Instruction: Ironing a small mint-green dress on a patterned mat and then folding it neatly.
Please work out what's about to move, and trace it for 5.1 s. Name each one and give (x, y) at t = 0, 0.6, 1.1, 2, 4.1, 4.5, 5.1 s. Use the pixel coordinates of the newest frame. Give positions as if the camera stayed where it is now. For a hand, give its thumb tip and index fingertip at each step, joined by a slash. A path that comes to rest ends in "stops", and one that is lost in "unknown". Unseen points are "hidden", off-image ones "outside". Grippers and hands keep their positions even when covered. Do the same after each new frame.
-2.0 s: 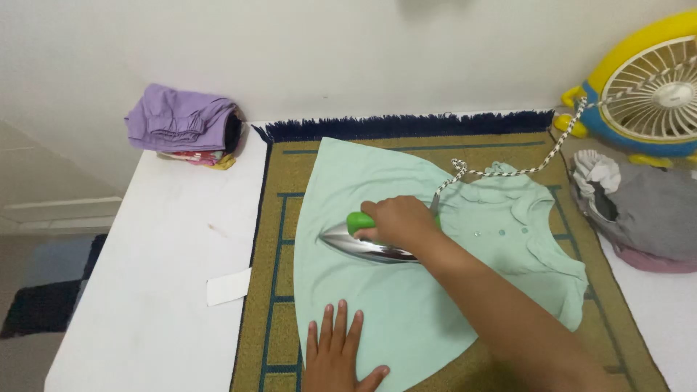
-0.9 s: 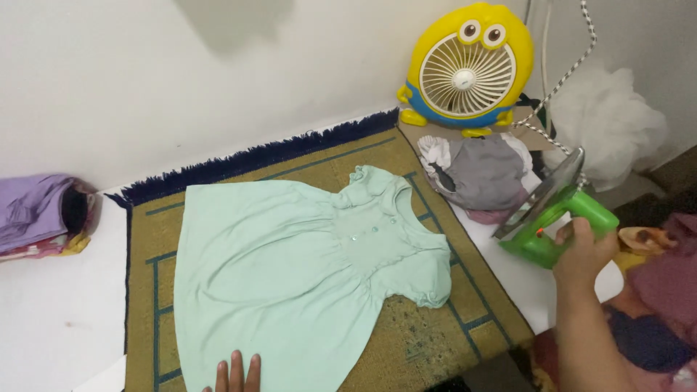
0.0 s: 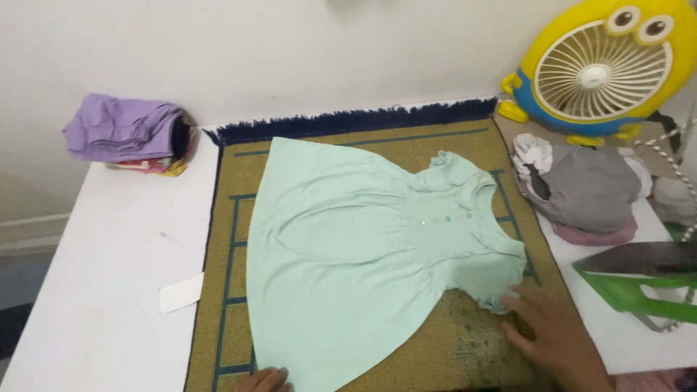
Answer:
mint-green dress: (370, 245) (359, 236) (387, 298) (353, 225) (312, 268) (255, 244) (255, 244)
green clothes iron: (645, 283) (645, 283) (645, 283) (645, 283) (645, 283) (442, 250) (299, 278)
left hand: (287, 388)/(289, 379) (223, 346)/(237, 340) (157, 262)/(96, 278) (320, 362)/(299, 315) (273, 289)/(259, 289) (275, 267)/(259, 258) (269, 278)/(247, 253)
right hand: (508, 328)/(506, 298) (522, 260)/(525, 255) (558, 216)/(595, 210) (456, 304)/(448, 272) unknown

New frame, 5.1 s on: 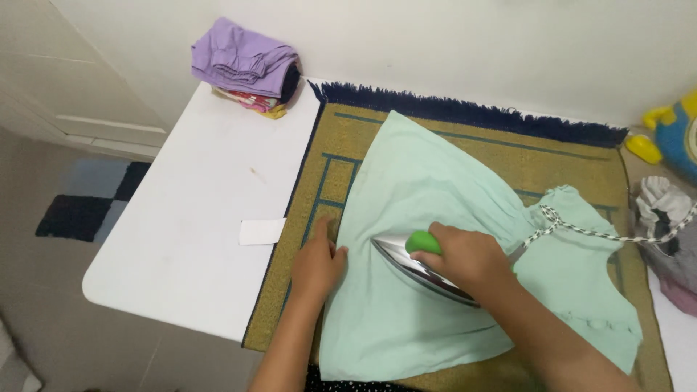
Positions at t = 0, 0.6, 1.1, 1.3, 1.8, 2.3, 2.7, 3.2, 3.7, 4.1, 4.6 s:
mint-green dress: (463, 212) (463, 212) (463, 212) (463, 212) (435, 239) (445, 239) (463, 250) (474, 243) (469, 252) stops
green clothes iron: (436, 265) (400, 239) (392, 264) (386, 259) (378, 280) (382, 301) (377, 232) (380, 236) (377, 228) (383, 310) (393, 320)
left hand: (344, 248)/(328, 217) (344, 264)/(319, 223) (344, 339)/(318, 316) (339, 363)/(322, 379) (332, 366)/(326, 388) (329, 367)/(334, 381) (330, 371)/(336, 382) (335, 372)/(335, 385) (336, 364)/(327, 359) (337, 374)/(338, 363) (329, 382)/(336, 390)
right hand: (414, 260)/(434, 244) (383, 233)/(406, 218) (376, 268)/(397, 248) (371, 263)/(396, 244) (366, 292)/(387, 266) (377, 326)/(390, 291) (360, 224)/(393, 212) (361, 225)/(388, 216) (362, 219)/(389, 206) (370, 340)/(387, 302) (381, 358)/(392, 318)

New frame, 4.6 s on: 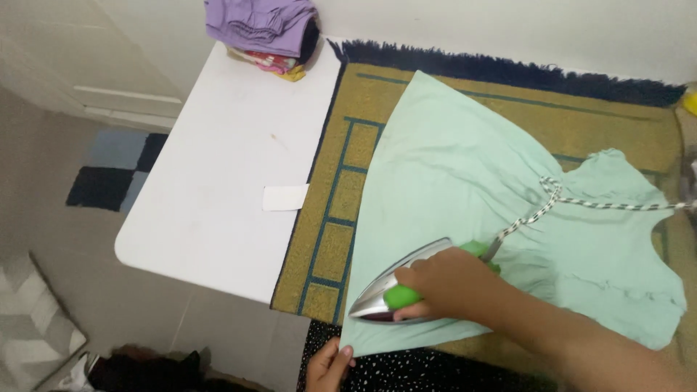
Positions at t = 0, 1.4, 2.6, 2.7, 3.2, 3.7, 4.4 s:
mint-green dress: (495, 218) (516, 217) (516, 217) (516, 217) (508, 217) stops
green clothes iron: (414, 286) (415, 189) (431, 221) (427, 220) (422, 185) (410, 169) (430, 190)
right hand: (400, 323)/(410, 285) (394, 168)/(421, 160) (412, 205)/(439, 202) (410, 202)/(437, 196) (404, 164)/(433, 160) (393, 147)/(416, 140) (416, 167)/(441, 163)

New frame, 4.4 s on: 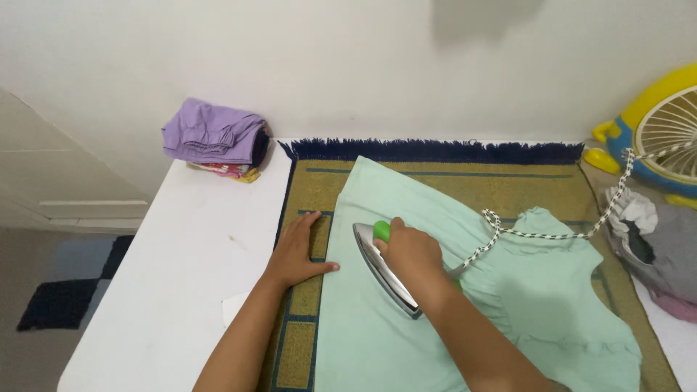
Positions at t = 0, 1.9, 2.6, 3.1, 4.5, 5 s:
mint-green dress: (474, 289) (474, 289) (475, 281) (471, 280) (463, 263) (463, 263)
green clothes iron: (392, 261) (413, 293) (417, 290) (405, 274) (377, 199) (381, 253)
right hand: (376, 242)/(398, 235) (393, 278)/(412, 268) (395, 276)/(416, 265) (387, 258)/(407, 249) (364, 177)/(383, 168) (360, 244)/(375, 228)

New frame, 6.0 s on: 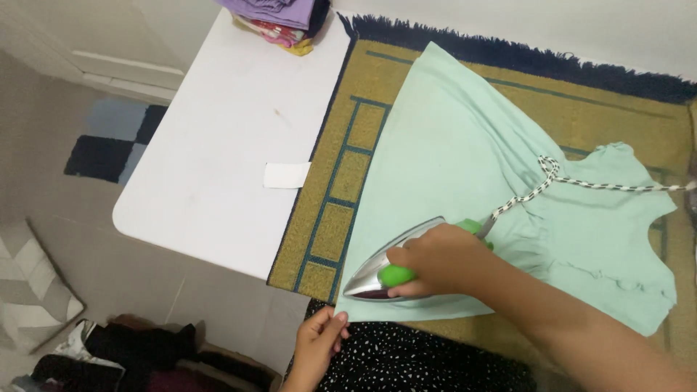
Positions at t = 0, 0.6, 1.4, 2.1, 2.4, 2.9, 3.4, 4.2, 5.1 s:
mint-green dress: (490, 201) (489, 204) (495, 212) (502, 211) stops
green clothes iron: (408, 265) (405, 282) (619, 239) (610, 230) (608, 223) (620, 222) (636, 264) (643, 255) (654, 247)
left hand: (342, 316)/(344, 331) (326, 319)/(334, 330) (382, 327)/(379, 314) (504, 315)/(506, 252) (506, 314)/(507, 252) (503, 314)/(506, 252) (520, 318)/(522, 261) (522, 323)/(522, 267) (517, 320)/(518, 265)
right hand: (392, 294)/(409, 263) (389, 315)/(398, 279) (608, 234)/(635, 221) (599, 213)/(629, 201) (597, 204)/(629, 194) (609, 225)/(629, 210) (625, 265)/(643, 248) (624, 251)/(644, 236) (645, 228)/(671, 223)

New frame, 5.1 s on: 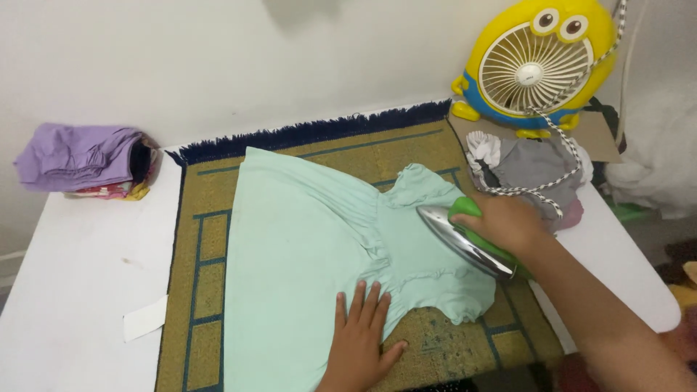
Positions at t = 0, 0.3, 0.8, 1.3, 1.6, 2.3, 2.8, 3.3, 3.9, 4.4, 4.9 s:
mint-green dress: (343, 261) (343, 261) (343, 261) (379, 255) (381, 255) (374, 262) (375, 263) (372, 259) (361, 262) stops
green clothes iron: (468, 234) (455, 212) (452, 208) (455, 210) (457, 207) (447, 215) (443, 215) (461, 242) (452, 229) (439, 216) (483, 232)
left hand: (405, 345)/(384, 295) (406, 346)/(386, 294) (404, 189)/(400, 179) (403, 179)/(395, 173) (402, 177)/(395, 173) (395, 175)/(393, 171) (392, 175)/(391, 169) (394, 173)/(393, 167) (390, 212)/(390, 195) (389, 215)/(383, 191) (389, 214)/(383, 190)
right hand: (452, 223)/(472, 210) (445, 194)/(466, 183) (439, 187)/(460, 187) (442, 186)/(466, 187) (442, 187)/(463, 186) (431, 190)/(451, 186) (430, 194)/(451, 188) (445, 238)/(461, 221) (437, 213)/(457, 200) (420, 202)/(439, 187) (471, 220)/(490, 209)

